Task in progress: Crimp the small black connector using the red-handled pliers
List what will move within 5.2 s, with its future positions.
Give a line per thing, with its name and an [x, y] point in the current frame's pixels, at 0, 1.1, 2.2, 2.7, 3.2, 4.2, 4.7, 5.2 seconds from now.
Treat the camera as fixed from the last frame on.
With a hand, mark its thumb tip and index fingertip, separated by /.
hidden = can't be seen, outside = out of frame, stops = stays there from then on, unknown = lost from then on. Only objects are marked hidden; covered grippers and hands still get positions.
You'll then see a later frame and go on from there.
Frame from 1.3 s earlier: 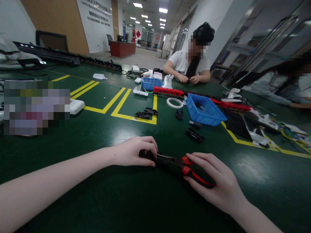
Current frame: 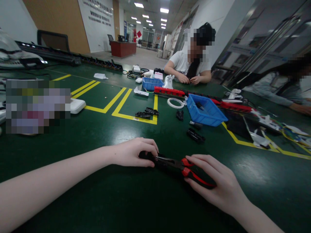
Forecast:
red-handled pliers: [187, 169] [186, 170] [186, 159] [185, 157] [191, 160] stops
small black connector: [153, 157] [153, 159] [156, 157] [158, 158] [156, 155] [155, 151] [154, 151] [153, 157]
left hand: [153, 166]/[156, 161] [152, 166]/[156, 161] [153, 162]/[156, 159] [153, 160]/[157, 156] [152, 157]/[156, 156] [152, 152]/[155, 153] [154, 156]/[157, 153] [157, 166]/[161, 159]
right hand: [190, 174]/[186, 158] [189, 175]/[184, 157] [186, 167]/[185, 146] [185, 163]/[180, 150] [158, 158]/[158, 158] [159, 151]/[157, 154] [160, 151]/[156, 153] [166, 158]/[163, 158]

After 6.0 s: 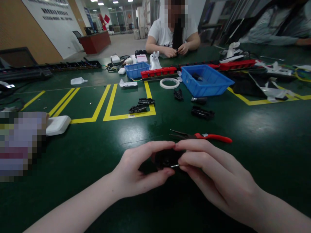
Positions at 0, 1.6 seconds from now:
left hand: [172, 173]/[175, 145] [173, 178]/[168, 157]
right hand: [187, 161]/[179, 165] [181, 164]/[174, 167]

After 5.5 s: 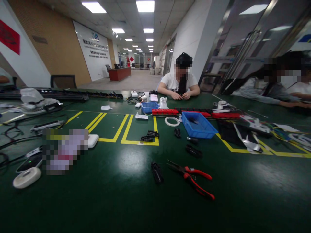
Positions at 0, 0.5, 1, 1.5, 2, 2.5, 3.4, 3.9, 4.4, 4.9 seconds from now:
red-handled pliers: [190, 175] [190, 175] [190, 175] [182, 166] [169, 147] [170, 147] [170, 145] [171, 148] [177, 158] [179, 159]
small black connector: [156, 173] [156, 173] [156, 173] [156, 173] [156, 173] [156, 173] [156, 173] [160, 173] [158, 164] [158, 162]

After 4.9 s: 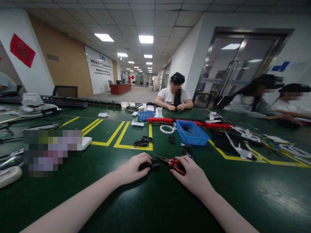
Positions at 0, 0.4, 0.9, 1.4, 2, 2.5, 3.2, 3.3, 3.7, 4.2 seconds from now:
red-handled pliers: [172, 164] [173, 164] [169, 167] [170, 167] [171, 169] stops
right hand: [173, 169]/[173, 159] [174, 169]/[173, 159] [172, 172]/[170, 160] [171, 173]/[170, 162] [172, 174]/[171, 163] [171, 178]/[170, 165] stops

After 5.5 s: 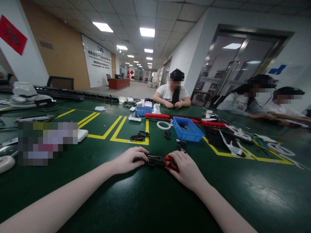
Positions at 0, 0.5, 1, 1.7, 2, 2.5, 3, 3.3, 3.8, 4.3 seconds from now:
red-handled pliers: [168, 161] [172, 164] [168, 165] [168, 168] [169, 168] [168, 168] [169, 168] stops
small black connector: [147, 161] [151, 166] [150, 168] stops
left hand: [143, 162]/[148, 162] [146, 167]/[151, 166] [148, 171]/[152, 170] [149, 174]/[152, 173] stops
right hand: [171, 167]/[167, 158] [167, 167]/[169, 162] [164, 164]/[169, 165] [166, 164]/[168, 166] [167, 162]/[169, 165] [167, 162]/[169, 166] [168, 161]/[168, 166] [169, 160]/[170, 165] stops

